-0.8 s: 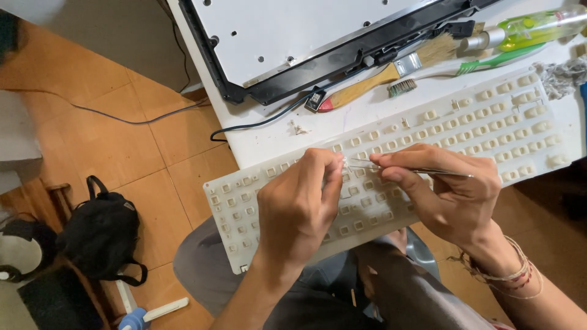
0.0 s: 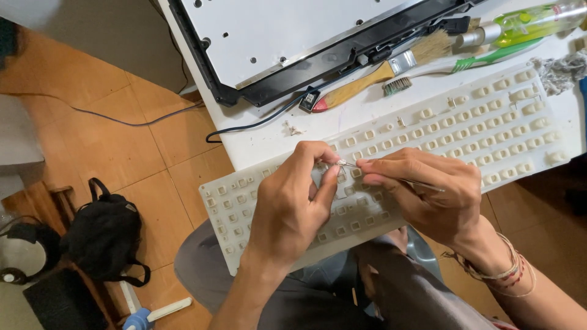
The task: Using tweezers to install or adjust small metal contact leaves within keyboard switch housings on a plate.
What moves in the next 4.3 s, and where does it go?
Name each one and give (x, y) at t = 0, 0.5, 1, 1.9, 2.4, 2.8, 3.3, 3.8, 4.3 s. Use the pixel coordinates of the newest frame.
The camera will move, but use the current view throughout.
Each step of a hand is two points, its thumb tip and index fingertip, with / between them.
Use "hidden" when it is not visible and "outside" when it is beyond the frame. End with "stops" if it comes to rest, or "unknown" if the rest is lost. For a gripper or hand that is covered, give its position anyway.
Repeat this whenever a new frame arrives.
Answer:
metal tweezers: (396, 179) (400, 176) (415, 148) (390, 176) (386, 174) (406, 171) (414, 145) (432, 136) (429, 142)
small white cotton wad: (341, 162) (342, 161) (346, 155) (330, 168) (326, 167) (346, 162) (345, 159) (358, 152) (358, 156)
left hand: (334, 168)/(331, 164) (331, 169)/(331, 166) (331, 170)/(332, 157) (282, 177)/(286, 155) (289, 178)/(296, 161) (305, 176)/(308, 158) (309, 179)/(311, 161) (317, 169)/(331, 161) (313, 156)/(319, 176)
right hand: (364, 181)/(365, 164) (363, 176)/(363, 168) (391, 141)/(387, 138) (356, 175)/(357, 169) (354, 175)/(354, 175) (379, 168)/(378, 164) (394, 144)/(388, 142) (411, 134)/(403, 133) (406, 139)/(394, 139)

